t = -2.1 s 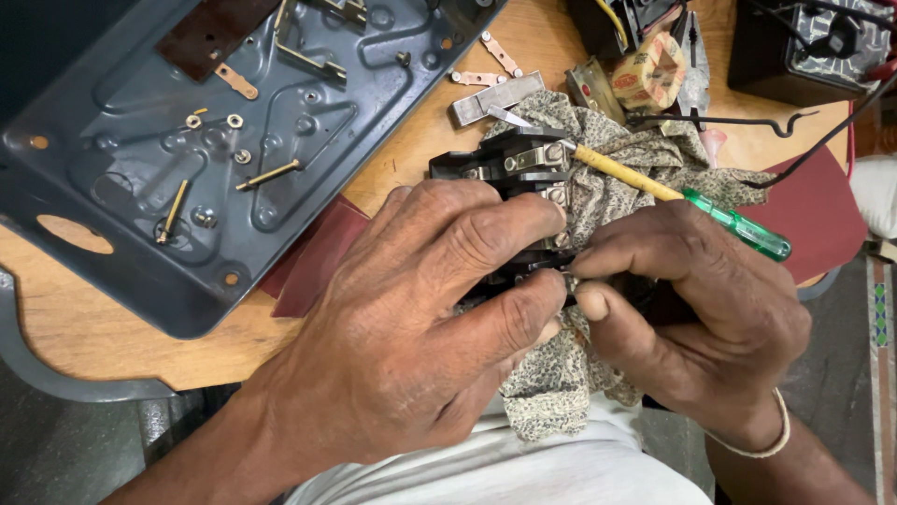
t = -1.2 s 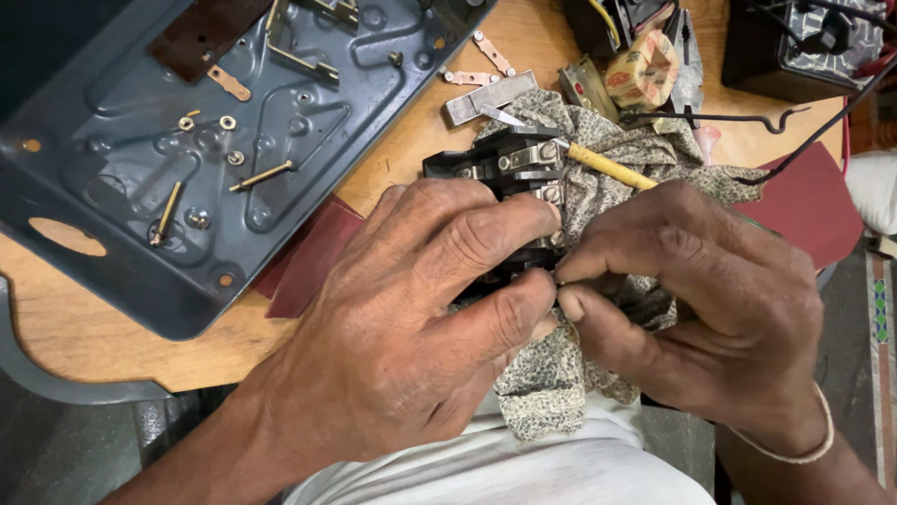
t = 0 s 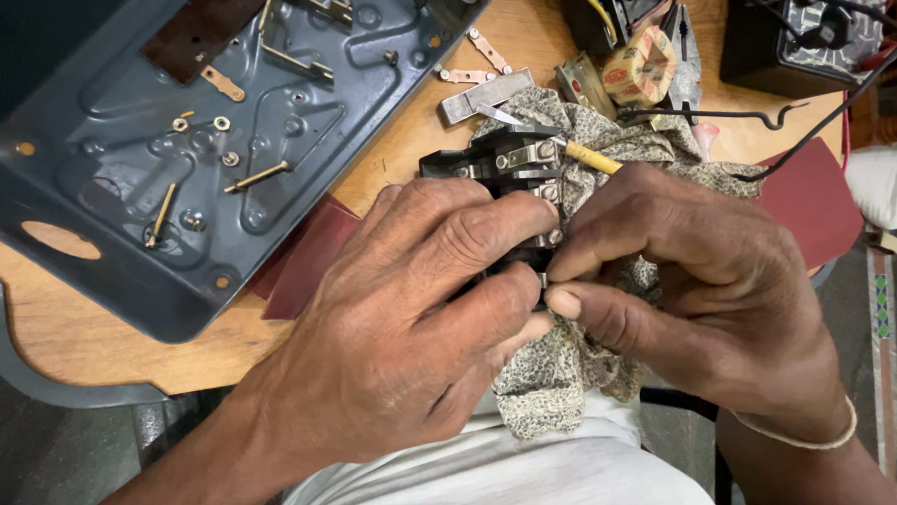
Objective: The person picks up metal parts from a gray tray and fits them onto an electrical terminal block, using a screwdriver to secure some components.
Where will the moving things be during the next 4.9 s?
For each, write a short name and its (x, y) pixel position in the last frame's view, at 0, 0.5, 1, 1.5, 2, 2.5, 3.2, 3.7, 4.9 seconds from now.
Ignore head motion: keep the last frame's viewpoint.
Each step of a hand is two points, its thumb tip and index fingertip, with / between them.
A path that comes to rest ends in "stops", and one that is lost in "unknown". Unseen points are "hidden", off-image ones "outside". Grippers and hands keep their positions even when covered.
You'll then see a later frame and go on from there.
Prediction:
right hand: (558, 304)/(569, 283) (562, 295)/(573, 283) (552, 297)/(575, 281) (555, 291)/(581, 281) (543, 293)/(579, 274) (561, 309)/(583, 266) (569, 305)/(582, 279) (546, 296)/(577, 277) (565, 298)/(579, 281)

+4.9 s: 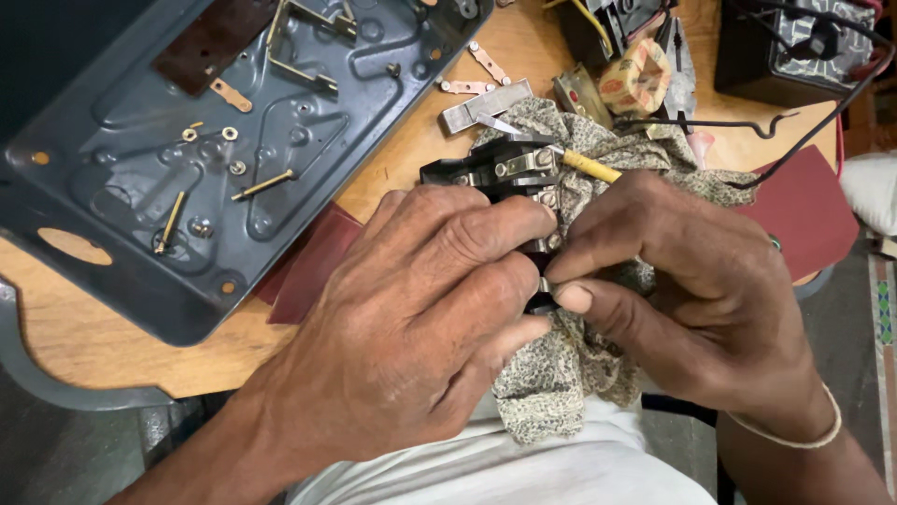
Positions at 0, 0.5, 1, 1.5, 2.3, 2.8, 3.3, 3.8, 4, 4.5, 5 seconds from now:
black electrical terminal block: (498, 226) (526, 226) (512, 235) (510, 225) (500, 240) (491, 249) (515, 273) (508, 271) (506, 273) (475, 263) (444, 237)
small metal screw: (394, 69) (394, 69) (394, 69) (394, 69) (394, 69) (394, 69) (394, 69) (367, 47) (397, 70) (476, 129) (564, 196)
left hand: (538, 333)/(525, 287) (534, 329)/(529, 152) (522, 331)/(509, 114) (530, 389)/(458, 80) (553, 370)/(495, 109) (528, 338)/(499, 123) (517, 358)/(511, 139) (515, 362)/(509, 145) (520, 363)/(511, 148) (501, 345)/(490, 143) (454, 376)/(465, 98)
right hand: (561, 298)/(574, 281) (614, 253)/(582, 222) (566, 274)/(562, 227) (513, 357)/(594, 131) (516, 345)/(562, 147) (658, 306)/(668, 226) (516, 33)/outside (389, 5)/outside (413, 22)/(442, 2) (408, 1)/outside (607, 214)/(590, 187)

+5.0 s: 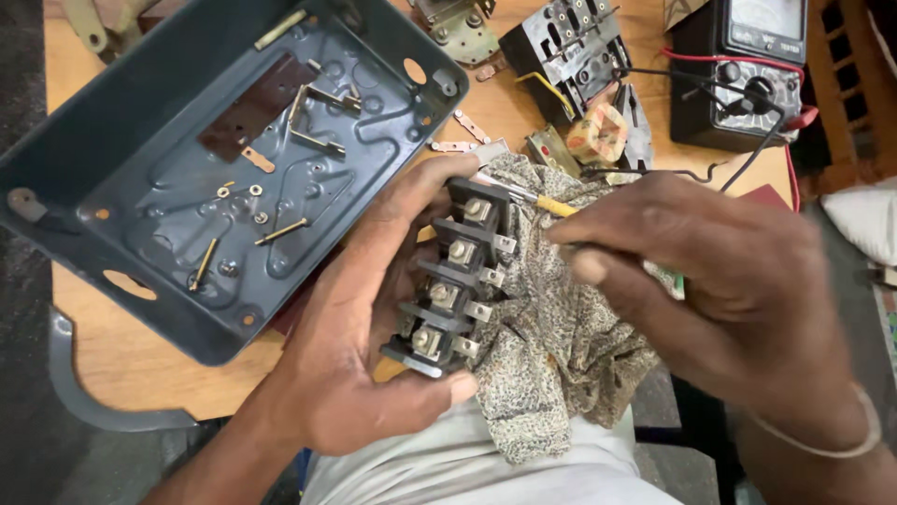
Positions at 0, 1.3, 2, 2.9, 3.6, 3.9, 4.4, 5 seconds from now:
black electrical terminal block: (448, 278) (463, 296) (465, 286) (461, 279) (461, 277) (459, 275) (460, 271) (466, 276)
left hand: (459, 396)/(465, 164) (470, 394)/(483, 183) (466, 391)/(464, 187) (468, 387)/(457, 173) (456, 384)/(452, 178) (459, 382)/(450, 178) (464, 377)/(444, 177) (476, 378)/(460, 171)
right hand: (586, 257)/(571, 234) (532, 260)/(540, 240) (533, 265)/(554, 249) (526, 268)/(539, 252) (522, 262)/(539, 243) (520, 268)/(535, 252) (521, 267)/(535, 250) (527, 265)/(539, 260)

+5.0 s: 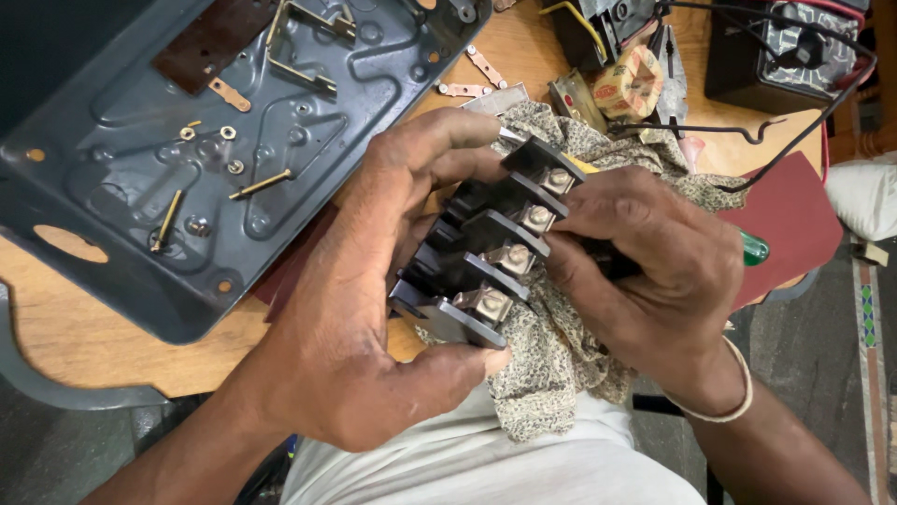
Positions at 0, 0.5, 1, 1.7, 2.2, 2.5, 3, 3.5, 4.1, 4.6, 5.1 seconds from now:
right hand: (545, 229)/(560, 224) (556, 240)/(571, 234) (541, 241)/(566, 226) (541, 226)/(561, 201) (546, 232)/(567, 222) (543, 228)/(567, 215) (545, 233)/(572, 229) (547, 239)/(571, 227) (547, 242)/(573, 231) (552, 239)/(574, 235) (545, 239)/(566, 223)

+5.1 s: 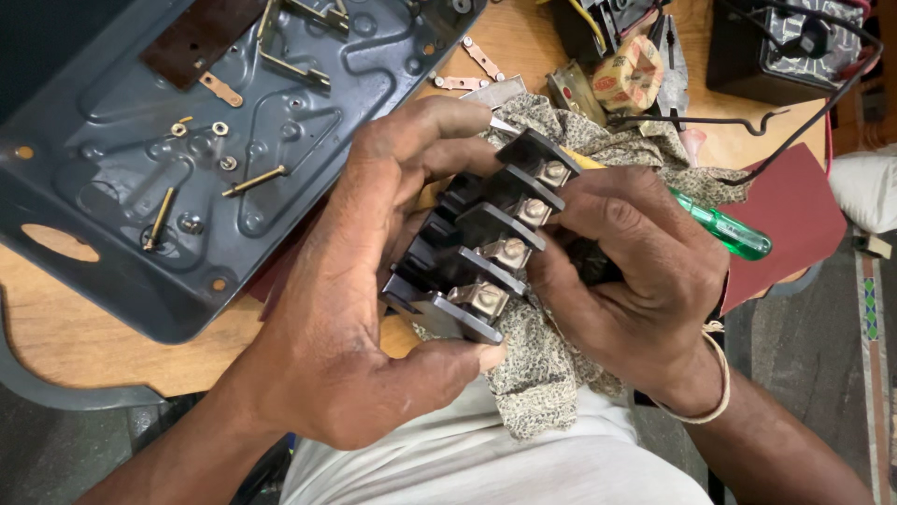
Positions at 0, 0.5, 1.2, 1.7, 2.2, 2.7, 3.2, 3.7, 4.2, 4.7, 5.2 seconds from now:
black electrical terminal block: (479, 236) (483, 240) (482, 241) (480, 240) (468, 218) (466, 220) (467, 245) (463, 250) (461, 248) (460, 244) (468, 235)
left hand: (480, 359)/(463, 113) (489, 360)/(470, 118) (483, 358)/(470, 113) (484, 359)/(473, 110) (447, 339)/(464, 133) (443, 310)/(482, 160) (426, 289)/(488, 178) (420, 284)/(484, 189) (423, 284)/(481, 189) (422, 277)/(486, 174) (449, 291)/(491, 174)
right hand: (540, 234)/(561, 217) (536, 235)/(572, 227) (532, 231)/(573, 223) (536, 237)/(574, 229) (584, 215)/(591, 206) (557, 238)/(552, 226) (539, 249)/(529, 259) (537, 264)/(525, 275) (515, 289)/(527, 267) (520, 274)/(537, 248) (513, 280)/(542, 258)

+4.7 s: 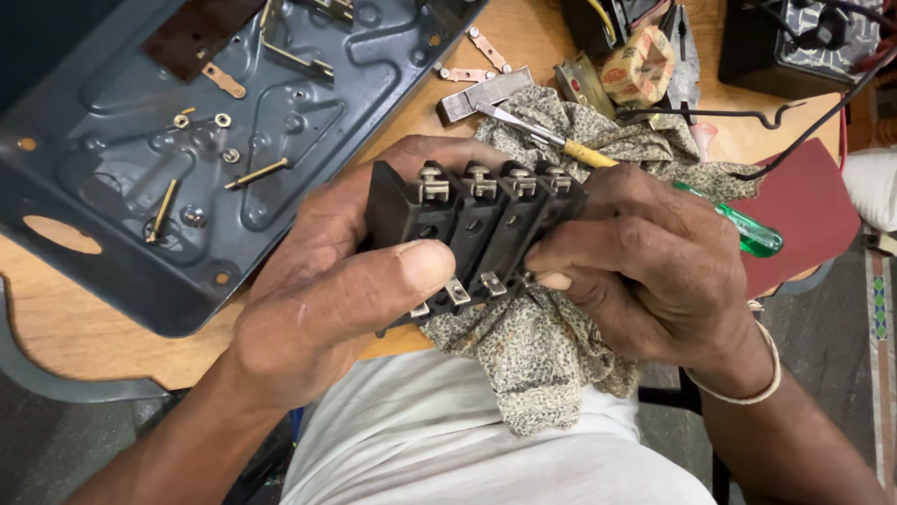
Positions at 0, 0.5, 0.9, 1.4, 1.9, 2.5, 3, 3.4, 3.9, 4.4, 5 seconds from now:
black electrical terminal block: (472, 236) (481, 227) (475, 202) (502, 241) (501, 258) (498, 258) (500, 259) (496, 251) stops
left hand: (435, 269)/(499, 165) (462, 284)/(504, 165) (490, 314)/(480, 129) (557, 398)/(503, 107) (563, 415)/(493, 136) (550, 408)/(496, 122) (546, 404)/(489, 133) (544, 398)/(489, 123) (536, 401)/(482, 137) (552, 407)/(480, 141) (555, 402)/(493, 124)
right hand: (532, 268)/(550, 241) (524, 274)/(554, 252) (551, 223)/(558, 218) (553, 218)/(560, 198) (554, 222)/(575, 201) (556, 220)/(574, 190) (545, 218)/(568, 208) (555, 216)/(577, 213) (543, 215)/(565, 204) (547, 217)/(569, 195) (554, 219)/(570, 204)

